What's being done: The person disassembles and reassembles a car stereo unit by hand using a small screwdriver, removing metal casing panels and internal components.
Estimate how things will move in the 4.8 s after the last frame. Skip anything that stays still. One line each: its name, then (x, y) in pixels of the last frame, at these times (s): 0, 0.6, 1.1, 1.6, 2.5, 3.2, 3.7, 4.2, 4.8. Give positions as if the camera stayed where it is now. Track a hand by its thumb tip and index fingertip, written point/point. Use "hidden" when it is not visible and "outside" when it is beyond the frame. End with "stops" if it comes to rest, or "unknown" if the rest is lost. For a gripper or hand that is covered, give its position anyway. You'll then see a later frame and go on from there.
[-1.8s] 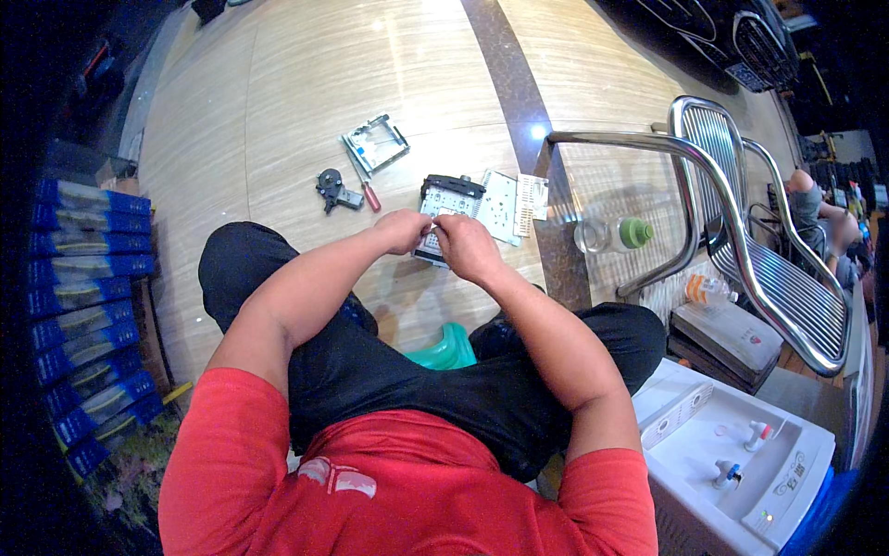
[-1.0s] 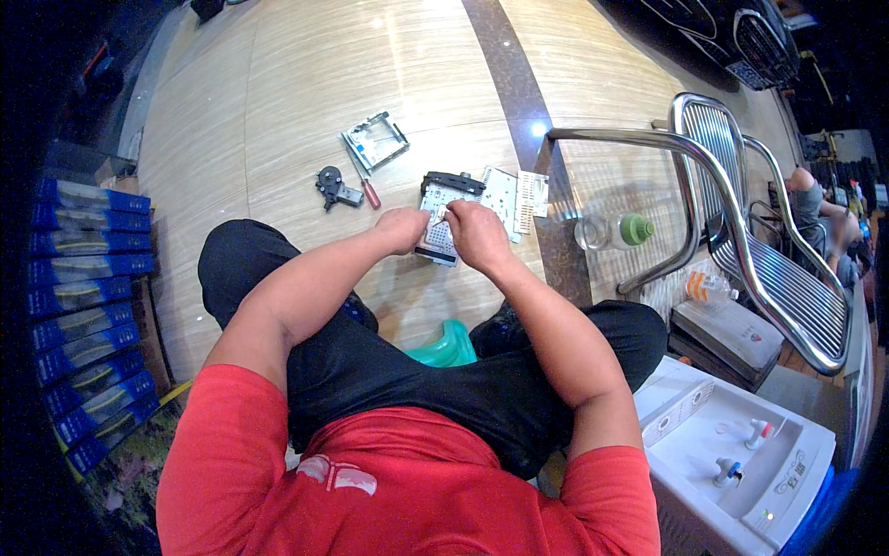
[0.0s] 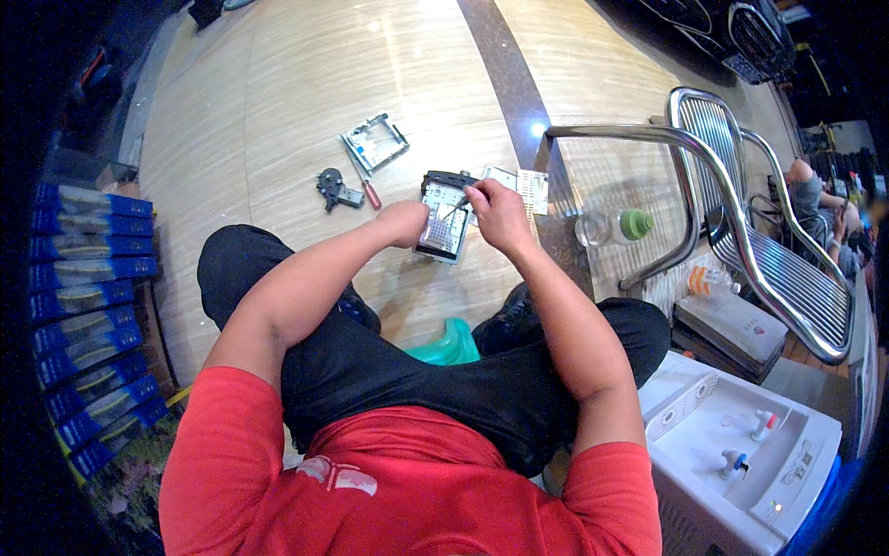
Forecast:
small perforated metal plate: (442, 231) (440, 229) (439, 237) (439, 230) (440, 235) (448, 219) (449, 215) (464, 204) (436, 84)
green and black screwdriver: (463, 202) (469, 198) (471, 199) (469, 188) (475, 201) (464, 201) (465, 201) (494, 178) (516, 210)
left hand: (415, 230)/(417, 224) (413, 229)/(415, 222) (410, 237)/(410, 233) (412, 225)/(410, 221) (420, 239)/(427, 234) (440, 228)/(443, 216) (440, 220)/(444, 206) (442, 209)/(445, 195) (391, 99)/(397, 87)
right hand: (467, 190)/(473, 192) (473, 184)/(478, 190) (472, 183)/(476, 193) (488, 169)/(477, 177) (480, 173)/(469, 186) (445, 223)/(449, 222) (451, 215)/(456, 217) (489, 181)/(495, 181) (513, 212)/(517, 213)

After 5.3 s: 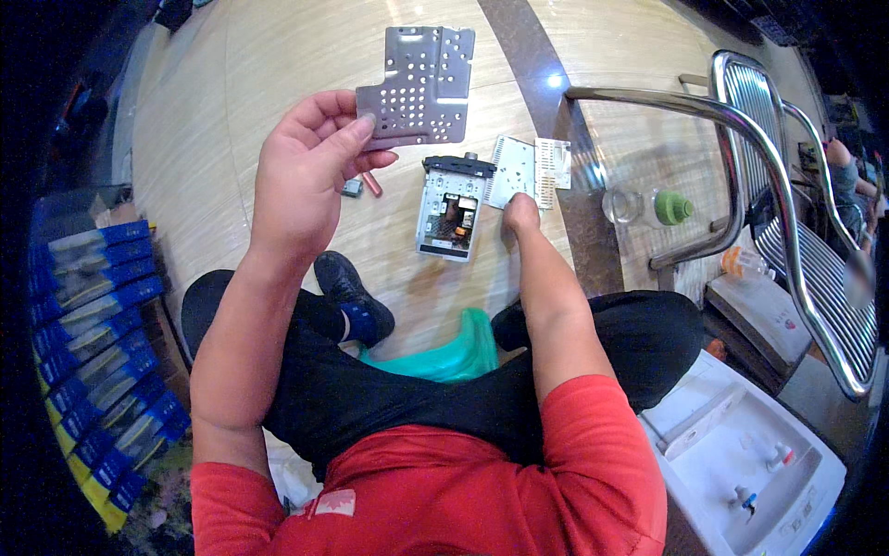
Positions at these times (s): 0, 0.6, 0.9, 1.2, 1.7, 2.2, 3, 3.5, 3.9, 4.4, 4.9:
small perforated metal plate: (420, 89) (424, 87) (426, 43) (558, 42) (626, 124) (631, 136) (585, 183) (561, 199) (545, 177) (552, 191) (552, 191)
green and black screwdriver: (527, 180) (518, 173) (567, 99) (658, 156) (616, 171) (576, 188) (603, 183) (587, 169) (575, 159) (559, 146) (587, 161)
left hand: (360, 116)/(367, 100) (373, 104)/(380, 92) (428, 44)/(433, 30) (528, 47)/(524, 29) (564, 111)/(563, 91) (563, 151)/(573, 139) outside (340, 28)/(348, 18) (309, 64)/(310, 53) (360, 42)/(358, 27) (430, 84)/(417, 64)
right hand: (512, 206)/(513, 206) (510, 176)/(514, 174) (535, 82)/(536, 75) (612, 128)/(633, 95) (584, 146)/(601, 116) (593, 115)/(564, 132) (596, 191)/(599, 183) (566, 203)/(568, 200) (556, 192)/(553, 190) (547, 145)/(550, 148) (564, 159)/(568, 151)

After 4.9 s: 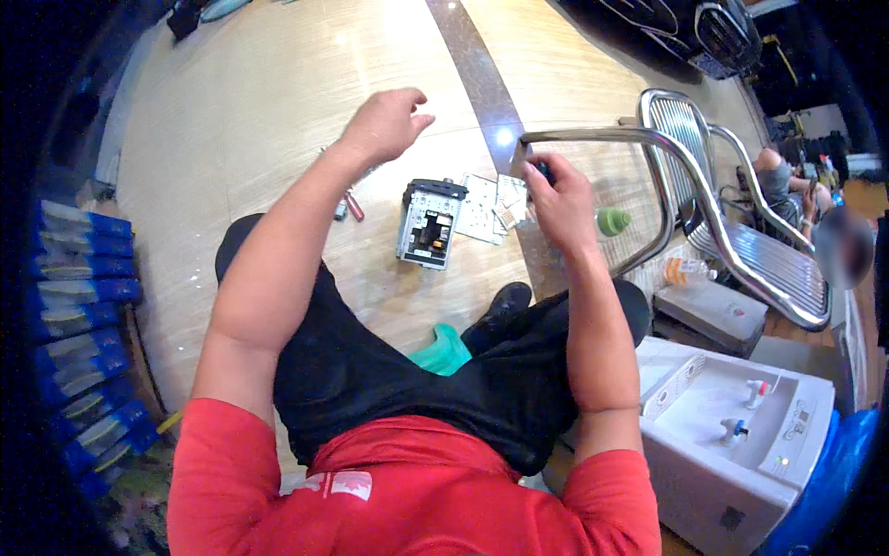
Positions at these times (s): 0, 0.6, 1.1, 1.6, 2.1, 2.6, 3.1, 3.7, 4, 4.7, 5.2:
car stereo unit with black faceplate: (429, 222) (423, 224) (425, 224) (438, 211) (440, 225) (423, 254) (422, 252) (427, 252) stops
green and black screwdriver: (540, 168) (535, 162) (526, 162) (536, 158) (543, 156) (470, 205) (457, 232) (445, 230) (448, 238) (439, 229) (439, 230)
left hand: (428, 115)/(417, 101) (411, 206)/(399, 203) (419, 198)/(419, 201) (417, 244)/(419, 222) (425, 246)/(428, 223) (397, 203)/(417, 206) (391, 201)/(414, 201) (397, 199)/(419, 210) (398, 198)/(421, 207) (402, 202)/(423, 211) (409, 207)/(428, 216)
right hand: (525, 166)/(526, 163) (523, 162)/(525, 161) (516, 165)/(523, 163) (525, 159)/(528, 159) (526, 154)/(530, 154) (478, 217)/(493, 212) (456, 248)/(452, 210) (456, 252)/(449, 221) (449, 251)/(452, 232) (448, 248)/(447, 229) (445, 245)/(449, 237)

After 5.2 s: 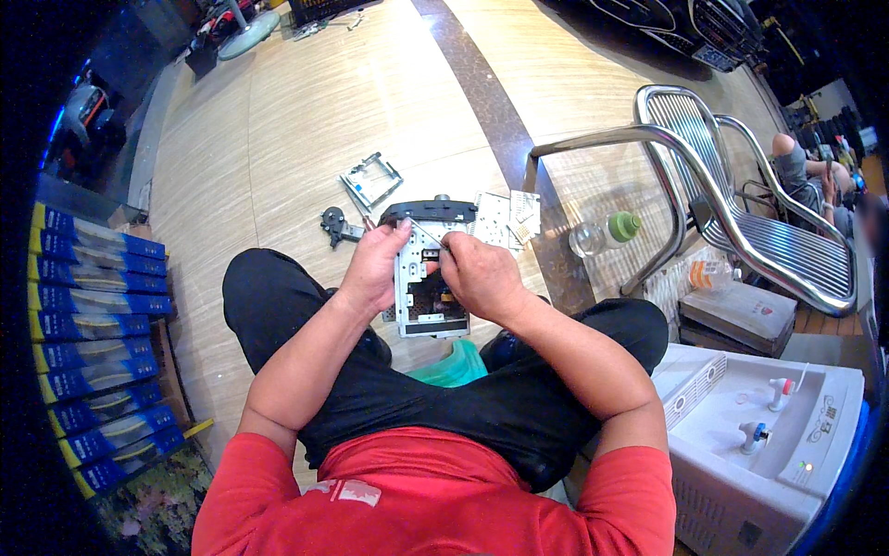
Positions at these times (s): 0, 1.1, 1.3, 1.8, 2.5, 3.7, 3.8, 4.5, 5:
car stereo unit with black faceplate: (429, 265) (438, 276) (435, 274) (436, 269) (427, 257) (435, 270) (442, 283) (428, 260) (427, 259)
green and black screwdriver: (438, 242) (439, 238) (436, 238) (435, 234) (462, 215) (473, 198) (472, 189) (463, 212) (457, 214)
left hand: (409, 222)/(428, 230) (424, 232)/(438, 236) (423, 231)/(437, 235) (415, 225)/(434, 229) (392, 212)/(418, 213) (420, 232)/(432, 225) (426, 241)/(441, 239) (398, 219)/(419, 219) (404, 222)/(419, 219)
right hand: (443, 256)/(448, 248) (443, 264)/(455, 250) (441, 258)/(453, 248) (443, 243)/(453, 242) (470, 225)/(476, 225) (476, 204)/(476, 198) (479, 198)/(480, 194) (480, 238)/(473, 213) (477, 239)/(466, 216)

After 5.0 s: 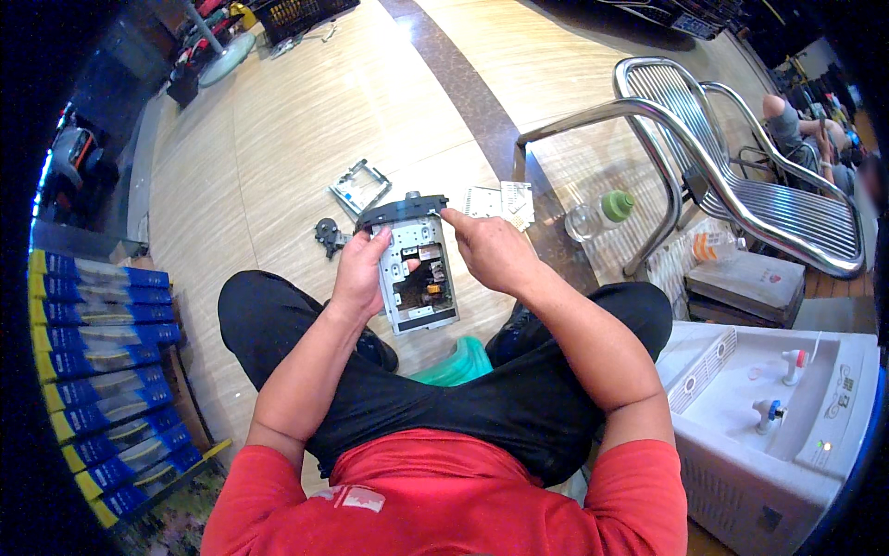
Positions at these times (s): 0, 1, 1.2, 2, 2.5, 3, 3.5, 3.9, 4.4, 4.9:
car stereo unit with black faceplate: (414, 261) (418, 262) (418, 255) (412, 261) (413, 267) (416, 275) (419, 285) (421, 286) (421, 278) (420, 274)
green and black screwdriver: (439, 213) (437, 213) (436, 206) (411, 229) (407, 228) (418, 233) (428, 241) (426, 240) (416, 233) (413, 234)
left hand: (387, 227)/(402, 223) (395, 234)/(406, 220) (394, 228)/(404, 213) (385, 224)/(400, 219) (393, 228)/(406, 228) (407, 237)/(415, 241) (414, 247)/(420, 255) (411, 243)/(423, 251) (400, 235)/(417, 242) (396, 230)/(414, 238)
right hand: (461, 236)/(448, 213) (455, 235)/(443, 214) (444, 226)/(436, 206) (432, 250)/(423, 230) (432, 248)/(418, 228) (442, 251)/(435, 239) (450, 255)/(449, 251) (445, 252)/(442, 246) (437, 254)/(429, 237) (431, 253)/(426, 237)

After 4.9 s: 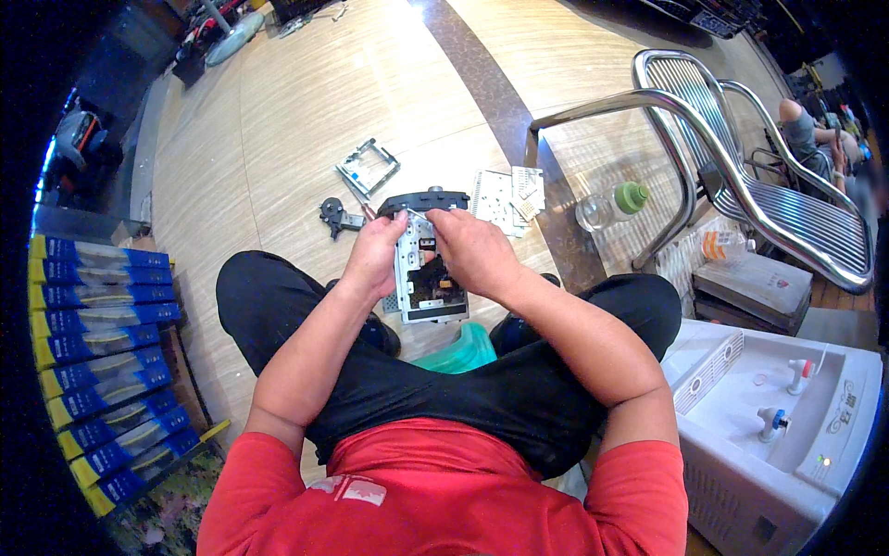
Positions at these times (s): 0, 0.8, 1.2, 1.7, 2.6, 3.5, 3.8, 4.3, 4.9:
green and black screwdriver: (422, 215) (418, 215) (423, 214) (414, 213) (416, 218) (420, 220) (439, 225) (419, 217) (420, 213)
left hand: (405, 211)/(422, 220) (408, 210)/(424, 216) (402, 206)/(421, 213) (412, 211)/(424, 217) (417, 217)/(426, 220) (429, 232)/(430, 227) (423, 222)/(428, 218) (403, 213)/(424, 216) (414, 215)/(427, 218)

